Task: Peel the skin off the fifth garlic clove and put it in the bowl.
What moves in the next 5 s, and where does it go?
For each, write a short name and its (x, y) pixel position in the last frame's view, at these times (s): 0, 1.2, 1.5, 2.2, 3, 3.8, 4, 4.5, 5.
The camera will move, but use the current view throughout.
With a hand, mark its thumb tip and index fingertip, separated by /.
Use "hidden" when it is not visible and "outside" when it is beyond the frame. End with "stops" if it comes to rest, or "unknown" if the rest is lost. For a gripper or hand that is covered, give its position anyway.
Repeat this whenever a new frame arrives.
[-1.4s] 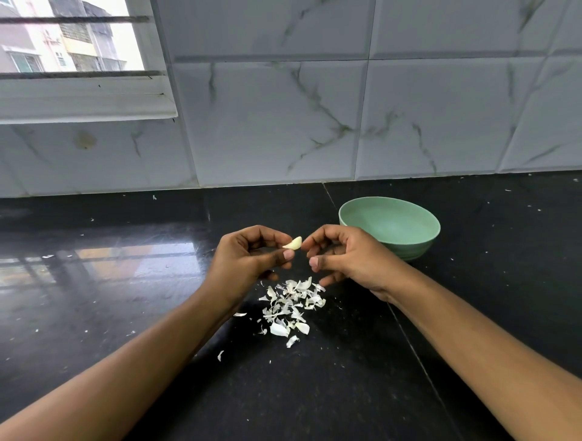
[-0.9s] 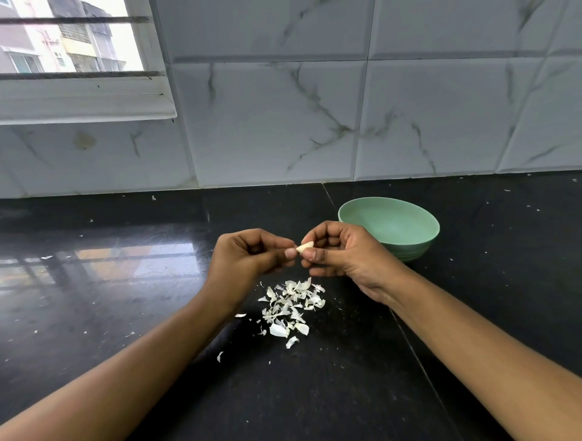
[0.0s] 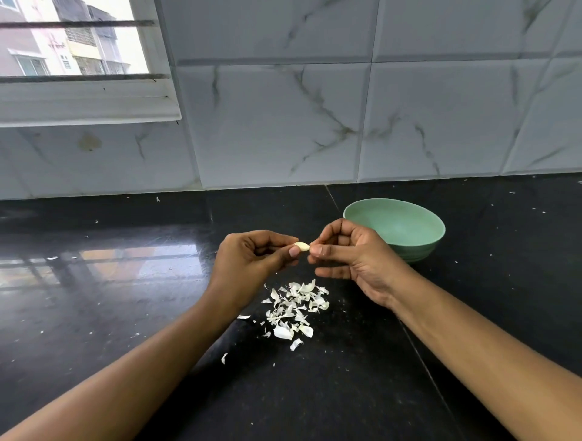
garlic clove: (302, 246) (303, 245) (306, 240) (305, 252) (310, 252) (306, 247) (315, 248) (370, 196) (408, 229)
light green bowl: (395, 228) (395, 228) (395, 228) (395, 228) (395, 228) (395, 228) (395, 228) (394, 232) (406, 232)
left hand: (300, 251)/(300, 240) (296, 248)/(300, 248) (298, 246)/(296, 254) (309, 257)/(309, 246) (306, 256)/(311, 252) (298, 257)/(303, 247) (291, 244)/(304, 239) (357, 203)/(341, 194) (353, 236)/(360, 195)
right hand: (311, 248)/(320, 238) (303, 255)/(300, 244) (302, 250)/(305, 247) (301, 258)/(310, 258) (302, 261)/(307, 252) (301, 250)/(301, 246) (312, 255)/(307, 243) (369, 205)/(368, 188) (410, 233)/(401, 223)

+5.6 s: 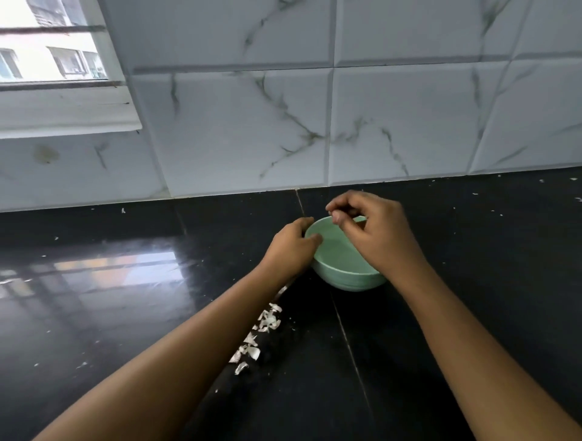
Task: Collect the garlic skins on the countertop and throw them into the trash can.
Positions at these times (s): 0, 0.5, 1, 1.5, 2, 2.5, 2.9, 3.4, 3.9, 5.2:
pile of white garlic skins: (259, 334) (259, 334) (259, 334) (259, 334) (259, 334) (240, 340) (218, 341) (221, 349) (238, 347) (227, 361)
left hand: (319, 236)/(315, 217) (198, 294)/(206, 266) (198, 293)/(206, 266) (201, 298)/(209, 269) (226, 329)/(220, 288) (177, 306)/(202, 301) (160, 315)/(183, 299) (171, 318)/(187, 299) (199, 350)/(220, 309) (142, 329)/(166, 331)
right hand: (335, 212)/(329, 208) (268, 278)/(249, 264) (280, 267)/(284, 229) (298, 263)/(295, 231) (247, 332)/(257, 293) (224, 311)/(216, 314) (205, 355)/(204, 338) (223, 382)/(227, 371) (249, 338)/(233, 324) (221, 339)/(201, 345)

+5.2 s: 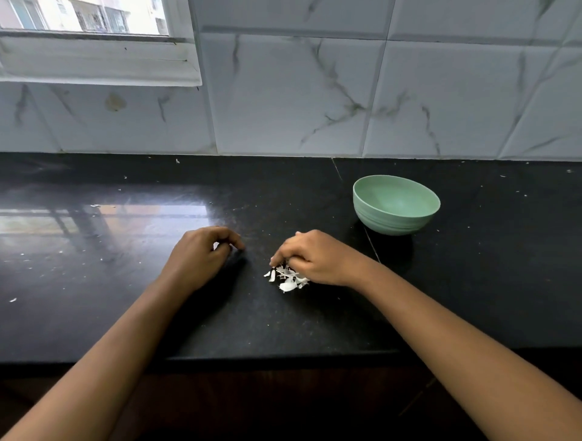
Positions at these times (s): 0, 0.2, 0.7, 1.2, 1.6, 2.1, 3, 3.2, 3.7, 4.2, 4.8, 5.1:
pile of white garlic skins: (287, 277) (282, 279) (303, 269) (295, 273) (289, 239) (282, 259) (236, 271) (236, 278) (249, 289) (253, 276) (258, 269) (272, 262)
left hand: (222, 245)/(243, 247) (227, 244)/(244, 249) (250, 252)/(265, 248) (265, 263)/(276, 253) (244, 226)/(270, 215) (266, 237)/(281, 225) (220, 255)/(234, 236) (219, 262)/(234, 242) (235, 271)/(251, 250) (237, 257)/(256, 238) (246, 249)/(265, 232) (259, 241)/(278, 228)
right hand: (288, 257)/(269, 261) (265, 288)/(257, 278) (296, 284)/(287, 254) (300, 274)/(285, 272) (282, 244)/(278, 233) (290, 229)/(266, 236) (309, 258)/(284, 264) (279, 252)/(263, 250) (329, 279)/(319, 257) (320, 289)/(291, 256) (307, 263)/(296, 261) (283, 240)/(275, 234)

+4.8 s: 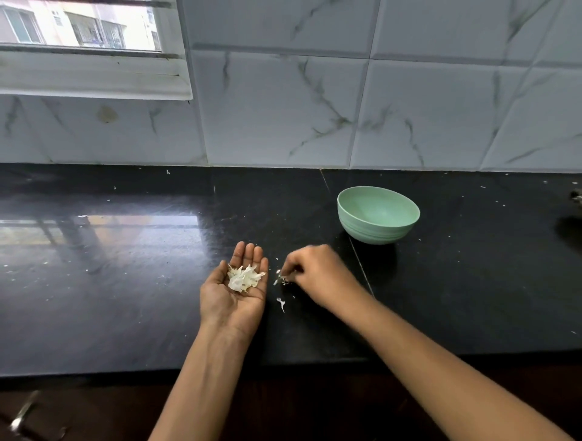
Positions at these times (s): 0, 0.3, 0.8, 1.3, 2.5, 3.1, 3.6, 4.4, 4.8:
pile of white garlic skins: (244, 278) (257, 271) (262, 268) (263, 266) (250, 267) (230, 286) (282, 407) (301, 401) (294, 403)
left hand: (231, 259)/(249, 242) (243, 251)/(262, 238) (248, 248)/(265, 239) (250, 248)/(266, 235) (239, 251)/(252, 235) (218, 270)/(231, 252) (292, 382)/(315, 356) (307, 384)/(346, 388) (305, 382)/(334, 384)
right hand: (291, 272)/(281, 270) (266, 250)/(259, 244) (271, 233)/(249, 244) (273, 226)/(250, 222) (276, 216)/(267, 214) (302, 262)/(276, 264) (294, 282)/(269, 286) (314, 265)/(286, 257) (301, 322)/(279, 316)

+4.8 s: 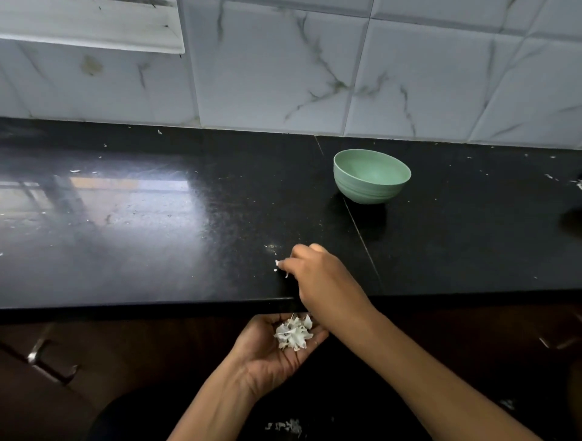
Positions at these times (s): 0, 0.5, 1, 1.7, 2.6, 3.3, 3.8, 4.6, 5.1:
pile of white garlic skins: (294, 333) (291, 334) (282, 338) (286, 335) (288, 338) (286, 339) (290, 336) (283, 338) (285, 338)
left hand: (303, 317)/(330, 315) (299, 319)/(329, 317) (293, 317)/(307, 314) (295, 320)/(324, 321) (299, 316)/(323, 313) (298, 319)/(314, 318) (300, 316)/(326, 316) (292, 318)/(312, 315) (290, 320)/(323, 322)
right hand: (300, 266)/(279, 262) (308, 274)/(279, 268) (285, 325)/(264, 325) (281, 247)/(260, 240) (293, 298)/(286, 291) (288, 337)/(279, 332) (280, 298)/(293, 293) (294, 316)/(264, 277) (282, 219)/(267, 206)

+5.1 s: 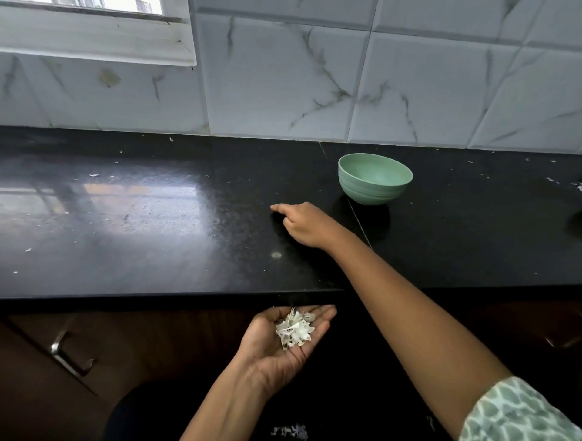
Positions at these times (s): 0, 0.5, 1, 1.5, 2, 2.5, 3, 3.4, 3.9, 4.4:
pile of white garlic skins: (295, 328) (295, 330) (295, 329) (295, 329) (295, 329) (296, 330) (267, 370) outside outside outside
left hand: (299, 312)/(331, 313) (304, 311)/(329, 311) (300, 312)/(331, 314) (299, 311)/(331, 313) (299, 309)/(330, 311) (299, 307)/(331, 307) (257, 338)/(279, 325) outside outside outside
right hand: (290, 219)/(275, 207) (313, 289)/(285, 284) (299, 217)/(279, 219) (308, 224)/(283, 233) (302, 260)/(287, 267) (311, 282)/(295, 285) (290, 350)/(271, 327) outside outside outside

